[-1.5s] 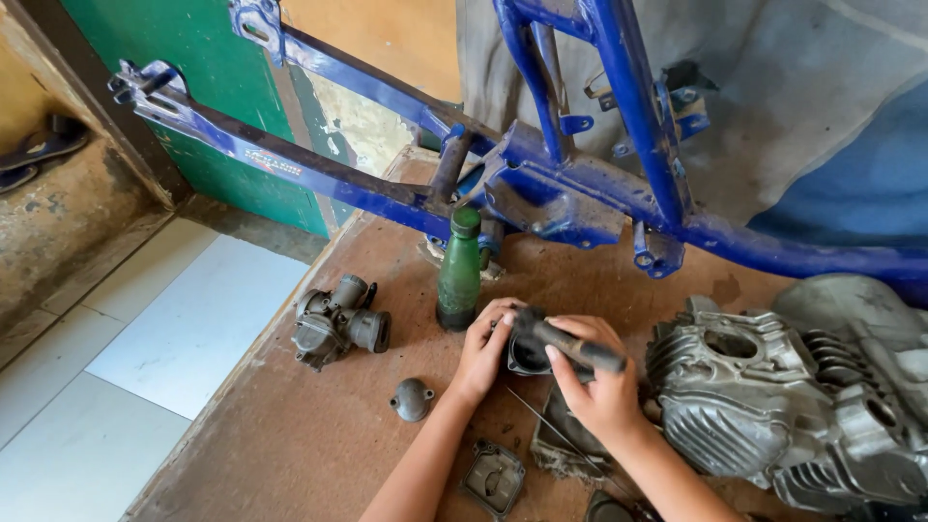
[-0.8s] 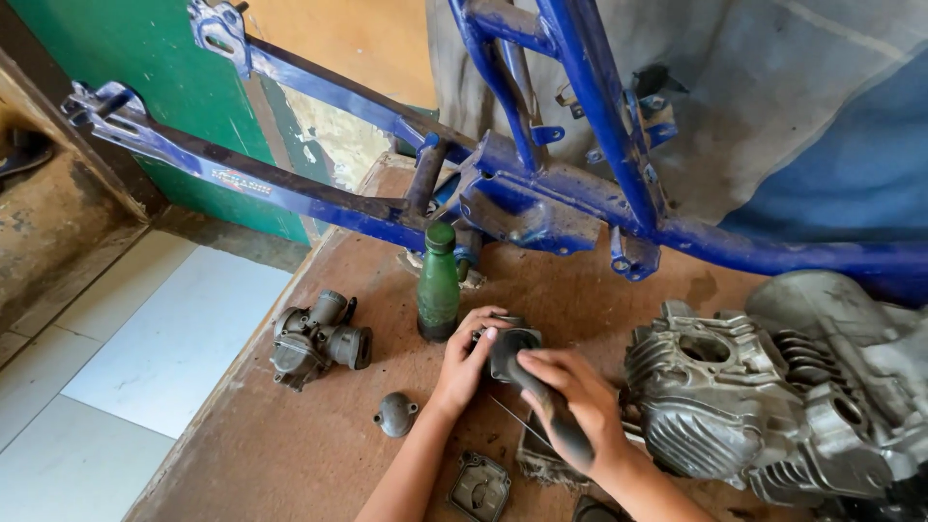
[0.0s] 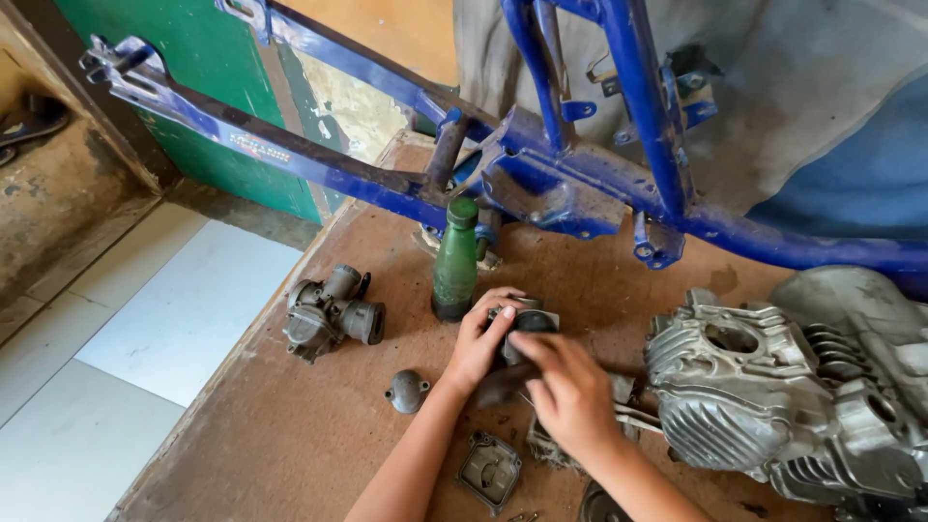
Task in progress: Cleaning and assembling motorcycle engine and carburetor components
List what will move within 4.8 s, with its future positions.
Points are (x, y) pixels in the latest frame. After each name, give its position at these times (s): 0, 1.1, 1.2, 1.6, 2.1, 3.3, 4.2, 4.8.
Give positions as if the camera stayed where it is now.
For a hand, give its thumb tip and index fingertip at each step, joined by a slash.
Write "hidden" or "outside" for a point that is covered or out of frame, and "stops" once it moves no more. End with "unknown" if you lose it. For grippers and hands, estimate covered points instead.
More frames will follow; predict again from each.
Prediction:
dark-bristled paintbrush: (510, 374) (562, 316) (574, 309) (546, 308) (498, 294) stops
black carburetor slide with diaphragm and needle: (532, 329) (532, 329) (532, 329) (532, 329) (529, 331) (526, 328) (552, 310) (533, 307)
left hand: (512, 312)/(527, 311) (508, 306)/(526, 304) (505, 303)/(524, 304) (502, 301)/(527, 306) (503, 301)/(525, 308) (500, 299)/(520, 296) (511, 315)/(514, 290) (532, 325)/(524, 297)
right hand: (529, 358)/(518, 330) (567, 327)/(583, 280) (579, 324)/(602, 290) (581, 342)/(575, 306) (528, 359)/(535, 338) (520, 328)/(528, 327) (588, 298)/(583, 298) (588, 292)/(578, 280)

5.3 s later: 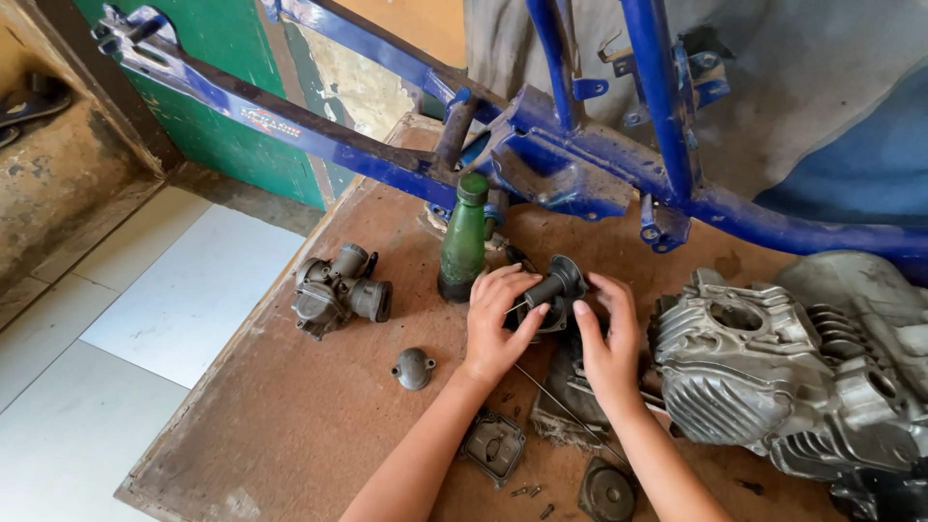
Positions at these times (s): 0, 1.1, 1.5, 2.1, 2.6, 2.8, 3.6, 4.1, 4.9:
dark-bristled paintbrush: (522, 256) (522, 256) (522, 256) (568, 311) (566, 287) (585, 279) (537, 335) (528, 308) (532, 289)
open carburetor body: (548, 312) (540, 304) (541, 304) (539, 307) (538, 307) (540, 308) (537, 306) (528, 309) (535, 314)
black carburetor slide with diaphragm and needle: (551, 286) (547, 364) (524, 386) stops
left hand: (549, 304)/(541, 276) (507, 299)/(520, 265) (544, 326)/(527, 265) (551, 343)/(531, 278) (551, 339)/(530, 278) (551, 340)/(528, 278) (528, 332)/(527, 279) (547, 335)/(525, 280) (555, 341)/(530, 288)
right hand: (576, 301)/(587, 272) (555, 360)/(556, 355) (538, 368)/(534, 363) (557, 317)/(551, 282) (566, 306)/(571, 280) (571, 279)/(584, 260) (570, 336)/(529, 317) (536, 310)/(527, 293) (553, 307)/(562, 302)

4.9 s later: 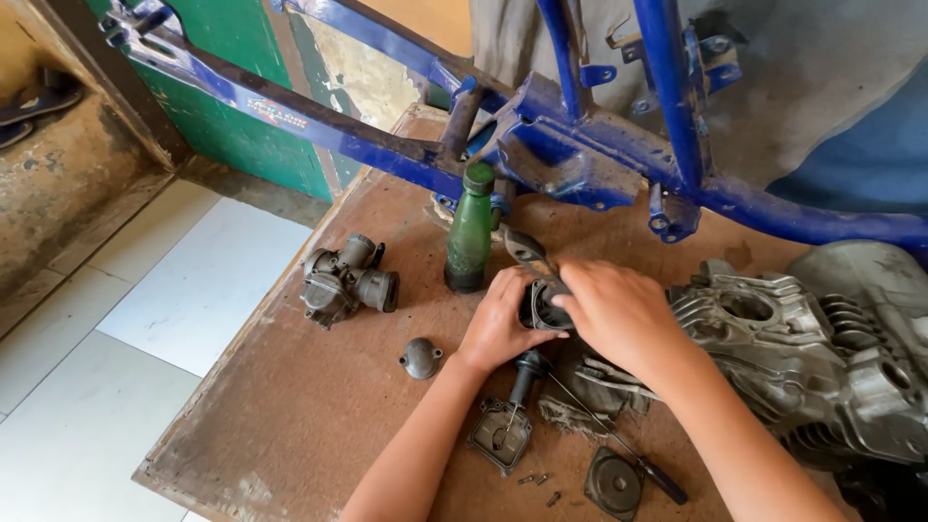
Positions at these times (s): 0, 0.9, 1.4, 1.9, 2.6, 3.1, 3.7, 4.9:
dark-bristled paintbrush: (548, 278) (543, 286) (562, 301) (576, 279) (635, 263) (590, 272) (594, 268) (607, 294)
right hand: (564, 299)/(573, 294) (577, 310)/(568, 285) (577, 304)/(570, 283) (592, 281)/(578, 258) (620, 262)/(615, 241) (567, 287)/(578, 267) (570, 276)/(585, 260) (589, 305)/(607, 292)

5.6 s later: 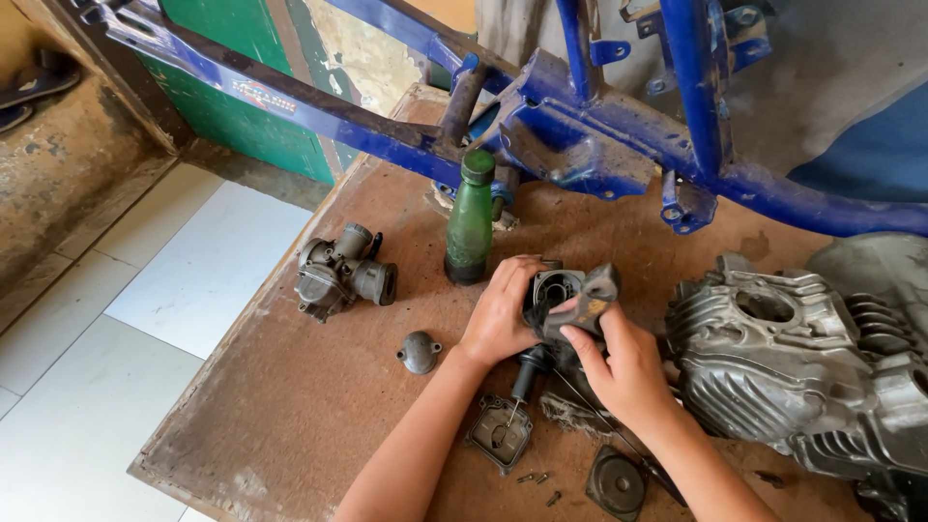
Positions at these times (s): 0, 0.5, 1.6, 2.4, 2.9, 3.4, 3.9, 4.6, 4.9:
dark-bristled paintbrush: (577, 312) (562, 319) (596, 308) (559, 305) (550, 289) (565, 286) (589, 299) (600, 322) (579, 327)
right hand: (558, 327)/(563, 309) (549, 329)/(552, 314) (578, 316)/(586, 293) (550, 322)/(557, 307) (541, 302)/(550, 285) (548, 297)/(554, 277) (577, 302)/(594, 296) (571, 320)/(570, 319) (567, 314)/(561, 314)

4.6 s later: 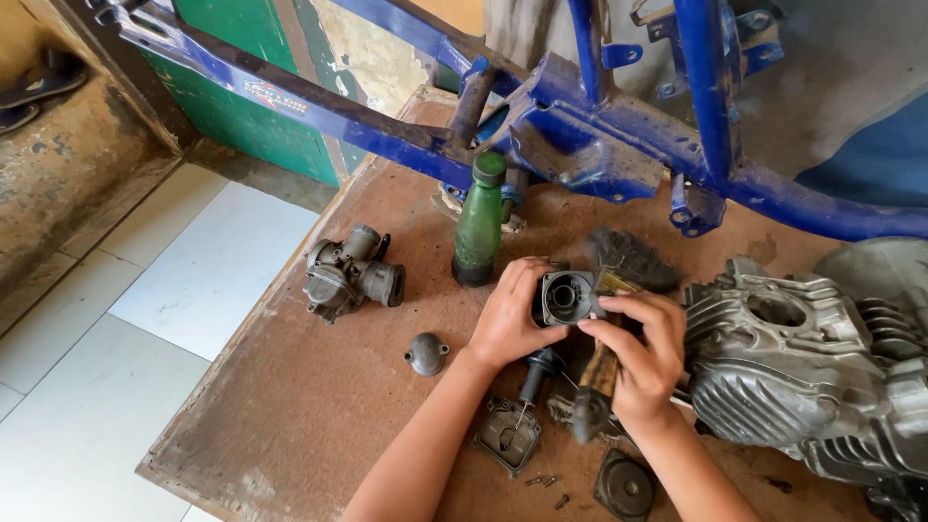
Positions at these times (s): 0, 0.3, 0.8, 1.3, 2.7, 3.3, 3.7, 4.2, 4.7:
dark-bristled paintbrush: (609, 322) (588, 327) (566, 337) (560, 345) (703, 281) (634, 271) (637, 271) (594, 278) (638, 280)
right hand: (580, 320)/(579, 320) (576, 314)/(570, 314) (574, 339)/(553, 326) (560, 338)/(545, 332) (669, 264)/(711, 256) (604, 266)/(617, 241) (608, 273)/(618, 250) (560, 291)/(570, 270) (619, 272)/(623, 252)

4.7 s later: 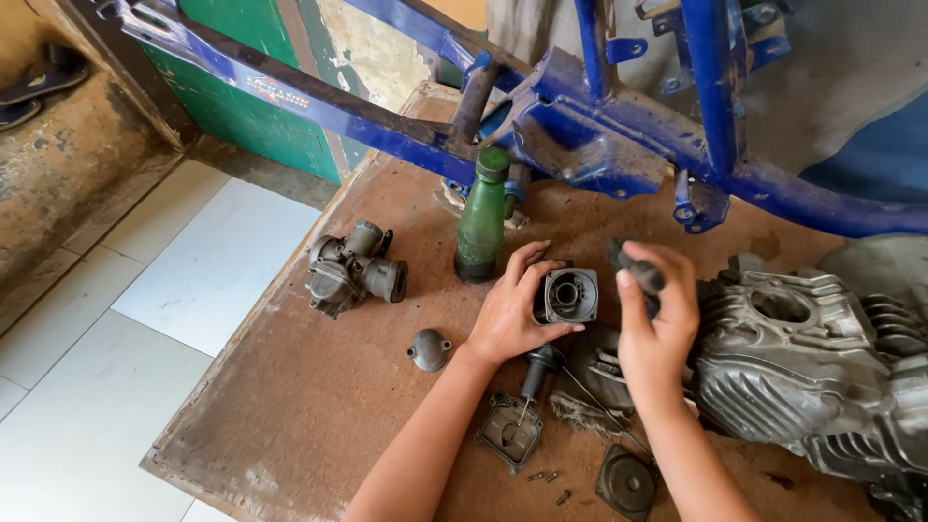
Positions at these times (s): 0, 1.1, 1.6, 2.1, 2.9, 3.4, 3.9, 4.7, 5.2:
dark-bristled paintbrush: (638, 276) (579, 375) (579, 375) (579, 375) (583, 369) (620, 368) (578, 369) (580, 315) (606, 304)
open carburetor body: (567, 296) (568, 283) (574, 286) (568, 283) (549, 279) (558, 294) (557, 304) stops
left hand: (577, 327)/(558, 264) (575, 315)/(591, 298) (572, 313)/(566, 271) (548, 280)/(543, 253) (530, 272)/(512, 258) (542, 274)/(541, 257) (554, 289)/(546, 270) stops
right hand: (619, 268)/(623, 248) (564, 333)/(618, 275) (576, 313)/(613, 282) (551, 319)/(596, 285) (588, 386)/(569, 373) (607, 383)/(615, 367) (564, 360)/(566, 345) (602, 326)/(594, 299) (618, 306)/(628, 286)

